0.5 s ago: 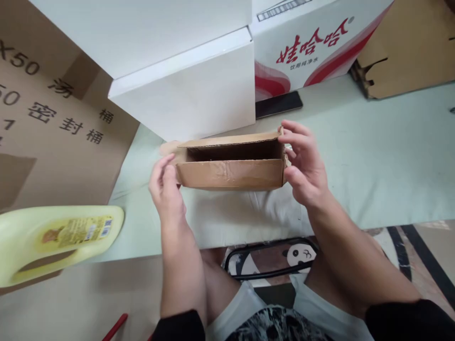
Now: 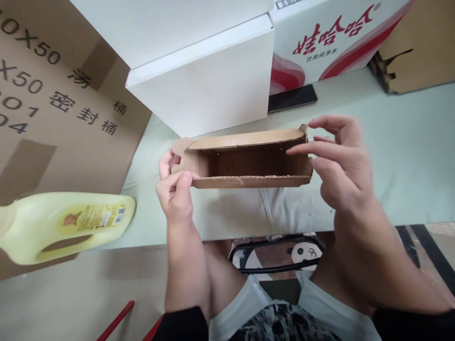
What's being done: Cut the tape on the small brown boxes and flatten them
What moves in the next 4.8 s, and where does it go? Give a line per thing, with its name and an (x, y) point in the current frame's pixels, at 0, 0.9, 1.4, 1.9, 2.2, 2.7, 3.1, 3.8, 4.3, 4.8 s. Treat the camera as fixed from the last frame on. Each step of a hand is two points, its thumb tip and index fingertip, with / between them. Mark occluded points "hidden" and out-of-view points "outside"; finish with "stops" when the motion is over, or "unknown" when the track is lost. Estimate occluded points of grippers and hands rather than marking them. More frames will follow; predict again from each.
small brown cardboard box: (245, 161) (263, 155) (263, 150) (259, 157) (258, 155) (239, 131) (260, 152) (242, 162) (264, 164) (266, 165)
silver utility knife: (306, 140) (306, 140) (306, 140) (306, 140) (306, 140) (306, 140) (306, 140) (295, 145) (374, 131) (308, 166)
left hand: (189, 173)/(198, 183) (214, 181)/(221, 161) (204, 173)/(213, 146) (223, 167)/(194, 135) (237, 185)/(224, 152) (202, 155)/(217, 159) (231, 170)/(230, 177) (236, 175)/(240, 158) (263, 189)/(263, 162) (284, 193)/(279, 166)
right hand: (309, 155)/(286, 157) (297, 161)/(316, 111) (321, 162)/(277, 146) (287, 162)/(295, 118) (292, 159)/(280, 141) (287, 168)/(277, 138) (287, 172)/(271, 154) (301, 151)/(294, 140) (330, 125)/(336, 127) (284, 158)/(282, 158)

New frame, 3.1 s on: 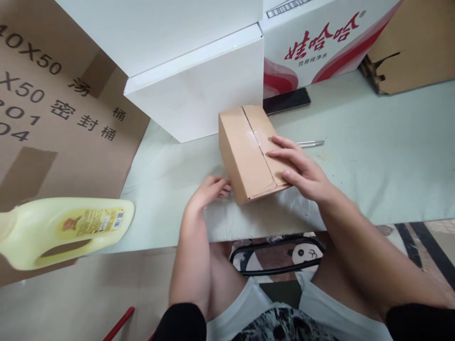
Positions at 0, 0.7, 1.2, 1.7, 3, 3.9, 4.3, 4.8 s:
small brown cardboard box: (252, 154) (237, 164) (257, 166) (259, 166) (259, 166) (238, 164) (224, 155) (254, 149)
silver utility knife: (306, 144) (290, 146) (361, 132) (297, 167) (298, 184) (299, 151) (291, 148) (292, 147)
left hand: (228, 173)/(228, 179) (231, 177)/(236, 161) (258, 190)/(257, 164) (278, 194)/(273, 168) (277, 194)/(268, 170) (220, 179)/(216, 167) (174, 175)/(172, 173) (209, 175)/(208, 166)
right hand: (280, 173)/(265, 156) (297, 153)/(290, 142) (319, 127)/(325, 129) (276, 160)/(273, 160) (282, 173)/(283, 182) (295, 163)/(288, 152) (288, 161)/(281, 158) (276, 171)/(273, 147)

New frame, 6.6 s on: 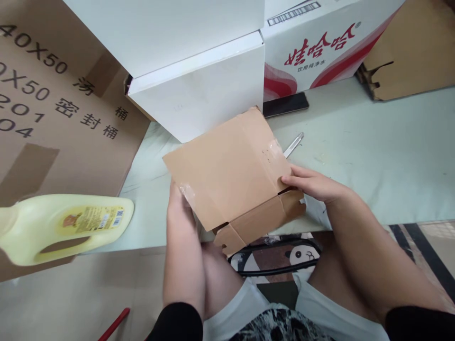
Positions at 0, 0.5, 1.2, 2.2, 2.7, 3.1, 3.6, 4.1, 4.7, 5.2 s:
small brown cardboard box: (233, 182) (238, 186) (279, 144) (381, 50) stops
small brown cardboard box: (133, 99) (133, 99) (133, 99) (133, 99) (133, 99) (133, 99) (128, 101) (116, 113) (189, 178) (219, 180)
right hand: (276, 179)/(266, 171) (269, 178)/(268, 170) (316, 183)/(309, 172) (295, 172)/(299, 178) unknown

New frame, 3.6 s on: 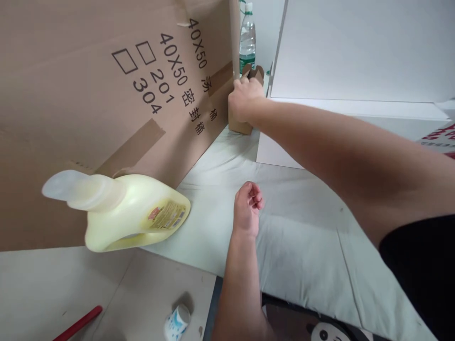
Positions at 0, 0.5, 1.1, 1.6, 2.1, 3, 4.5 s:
small brown cardboard box: (243, 106) (236, 114) (321, 216) (396, 246) (386, 235) (374, 227) (368, 225)
left hand: (254, 181)/(256, 193) (228, 185)/(234, 196) (262, 187)/(254, 190) (364, 204)/(321, 170) (358, 212)/(320, 173) (352, 201)/(320, 175) (350, 204)/(331, 183)
right hand: (227, 107)/(233, 109) (226, 132)/(220, 132) (438, 290)/(410, 293) outside outside (437, 259)/(423, 238) (423, 275)/(423, 239)

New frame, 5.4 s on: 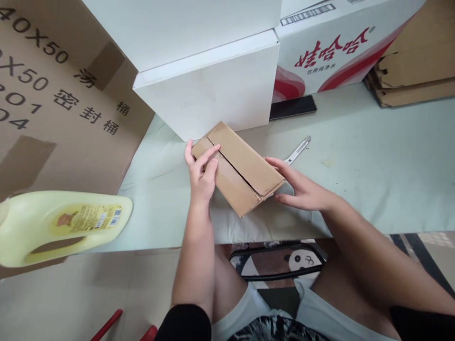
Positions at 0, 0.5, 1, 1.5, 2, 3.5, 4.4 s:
small brown cardboard box: (238, 169) (228, 169) (232, 151) (264, 162) (267, 169) (260, 173) (263, 174)
silver utility knife: (298, 151) (298, 151) (298, 151) (298, 151) (298, 151) (297, 152) (306, 174)
left hand: (215, 156)/(217, 148) (191, 157)/(195, 145) (191, 152)/(211, 147) (231, 165)/(247, 184) (244, 177)/(241, 193) (254, 179)/(251, 161) (271, 181)/(256, 154)
right hand: (272, 200)/(263, 159) (272, 182)/(264, 159) (277, 186)/(286, 139) (299, 170)/(293, 127) (285, 171)/(278, 139) (298, 155)/(292, 152) (278, 171)/(283, 166)

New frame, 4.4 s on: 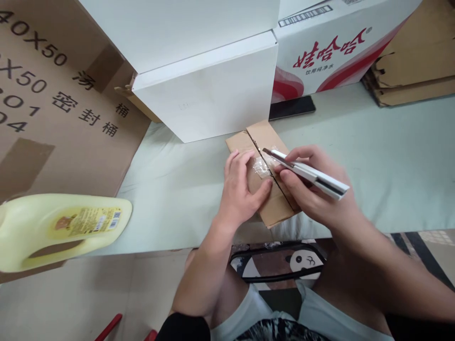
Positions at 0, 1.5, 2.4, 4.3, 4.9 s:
small brown cardboard box: (263, 174) (264, 174) (264, 174) (238, 161) (250, 153)
silver utility knife: (307, 173) (293, 189) (307, 195) (331, 166) (331, 166)
left hand: (271, 181)/(256, 154) (266, 177)/(257, 166) (266, 177)/(257, 167) (216, 161)/(207, 157) (210, 158)/(201, 158)
right hand: (278, 171)/(283, 166) (278, 182)/(279, 181) (287, 186)/(291, 187) (286, 162)/(277, 169) (288, 172)/(306, 120)

